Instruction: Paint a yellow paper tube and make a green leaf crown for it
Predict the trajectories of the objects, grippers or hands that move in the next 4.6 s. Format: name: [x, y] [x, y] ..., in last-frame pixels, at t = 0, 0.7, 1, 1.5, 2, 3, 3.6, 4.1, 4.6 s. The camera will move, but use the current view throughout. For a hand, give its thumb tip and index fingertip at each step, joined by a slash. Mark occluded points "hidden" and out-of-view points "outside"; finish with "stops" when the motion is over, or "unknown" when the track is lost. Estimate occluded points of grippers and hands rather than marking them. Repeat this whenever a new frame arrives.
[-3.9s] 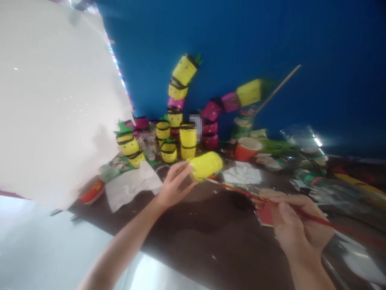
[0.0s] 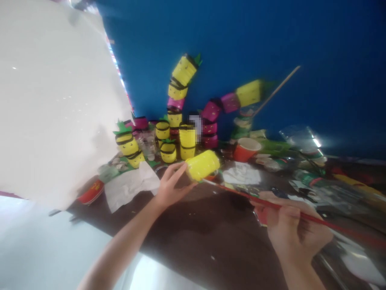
yellow painted tube with black rim: [202, 165] [203, 165] [203, 165] [200, 163] [200, 162] [199, 161] [189, 152] [183, 148] [178, 146]
long red paintbrush: [285, 209] [283, 210] [284, 211] [278, 205] [280, 205] [276, 205] [293, 194] [287, 192] [275, 195]
left hand: [193, 184]/[187, 164] [193, 184]/[187, 164] [193, 183]/[186, 163] [191, 180]/[185, 161] [191, 179]/[183, 160] [190, 179]/[182, 160] [181, 168]/[173, 154] [169, 158]/[175, 154] [165, 159]/[178, 156]
right hand: [283, 205]/[267, 200] [277, 204]/[265, 199] [279, 206]/[264, 200] [274, 205]/[265, 200] [276, 205]/[268, 202] [274, 205]/[266, 200] [312, 202]/[299, 193] [295, 191]/[288, 190] [273, 194]/[269, 189]

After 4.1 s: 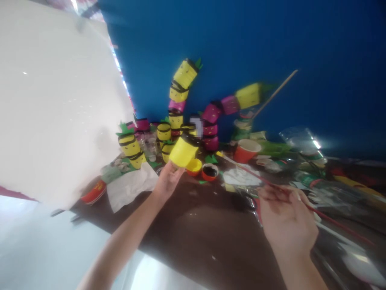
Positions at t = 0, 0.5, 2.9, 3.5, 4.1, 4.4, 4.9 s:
yellow painted tube with black rim: [185, 149] [180, 147] [198, 159] [183, 148] stops
long red paintbrush: [285, 193] [273, 195] [271, 209] [272, 200] [218, 166] [219, 166] [219, 163]
left hand: [170, 159]/[176, 155] [167, 160]/[179, 157] [189, 178]/[183, 160] [178, 168]/[168, 152] [175, 165]/[164, 151] stops
right hand: [292, 191]/[286, 190] [271, 194]/[268, 189] [259, 203]/[254, 202] [267, 195]/[259, 191] [205, 164]/[204, 169] stops

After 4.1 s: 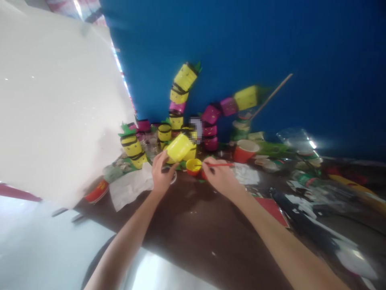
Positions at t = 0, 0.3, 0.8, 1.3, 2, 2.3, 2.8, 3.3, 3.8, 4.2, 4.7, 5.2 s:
yellow painted tube with black rim: [180, 147] [179, 146] [181, 148] [183, 149] [195, 158] stops
long red paintbrush: [217, 165] [218, 165] [219, 162] [247, 171] [259, 187] [259, 189] [261, 190] [261, 191] [265, 192] [264, 194] stops
left hand: [176, 164]/[166, 151] [176, 164]/[165, 150] [177, 164]/[167, 151] [178, 165]/[168, 152] [187, 172]/[181, 156] [187, 174]/[183, 157] [188, 174]/[184, 158] [188, 175]/[185, 158] stops
right hand: [205, 163]/[204, 168] [206, 164]/[205, 169] [205, 162]/[205, 168] [231, 165]/[228, 170] [249, 183]/[248, 182] [245, 184]/[245, 184] [245, 185]/[245, 183] [244, 186]/[244, 185] [249, 186]/[248, 185] [247, 187]/[246, 187] [244, 188]/[243, 188] [248, 188]/[246, 188]

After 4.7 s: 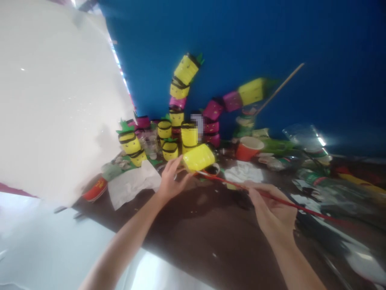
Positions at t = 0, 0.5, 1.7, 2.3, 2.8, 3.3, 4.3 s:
long red paintbrush: [267, 195] [270, 196] [271, 199] stops

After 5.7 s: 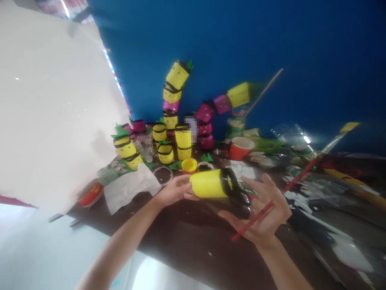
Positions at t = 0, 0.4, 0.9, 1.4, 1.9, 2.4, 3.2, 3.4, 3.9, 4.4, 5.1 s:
yellow painted tube with black rim: [212, 184] [213, 184] [214, 183] [220, 184] [218, 183] [218, 183] [217, 189] [208, 195] [203, 204] [187, 178] [170, 162]
long red paintbrush: [289, 187] [286, 190] [285, 192] [283, 191] [282, 190] [282, 192] [278, 183] [247, 185] [241, 194] [252, 189] [232, 181]
left hand: [190, 185]/[199, 179] [190, 186]/[200, 181] [193, 186]/[203, 182] [200, 191]/[205, 183] [202, 195]/[200, 180] [205, 198]/[200, 182] [196, 208]/[193, 169] [194, 211]/[196, 181] [198, 223]/[211, 198] [190, 197]/[176, 161] [179, 176]/[148, 151]
right hand: [220, 208]/[250, 179] [213, 209]/[237, 185] [208, 206]/[238, 183] unknown

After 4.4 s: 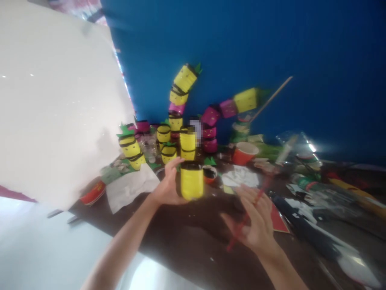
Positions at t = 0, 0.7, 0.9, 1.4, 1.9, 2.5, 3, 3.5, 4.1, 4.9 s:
yellow painted tube with black rim: [192, 180] [175, 164] stops
long red paintbrush: [259, 196] [238, 186] [225, 180] [230, 180] [255, 203] [239, 215] [239, 216] [240, 216] [238, 215] [241, 217]
left hand: [193, 200]/[182, 163] [183, 179]/[153, 151] [183, 179]/[154, 151] [183, 178]/[157, 152] [185, 173]/[160, 156] stops
right hand: [224, 209]/[233, 197] [219, 176]/[215, 178] [210, 173]/[207, 177] [215, 173]/[211, 177] [237, 194]/[233, 193] [221, 201]/[219, 200] [222, 201]/[221, 203] [221, 201]/[222, 206] [220, 200]/[217, 198] [220, 201]/[218, 201]

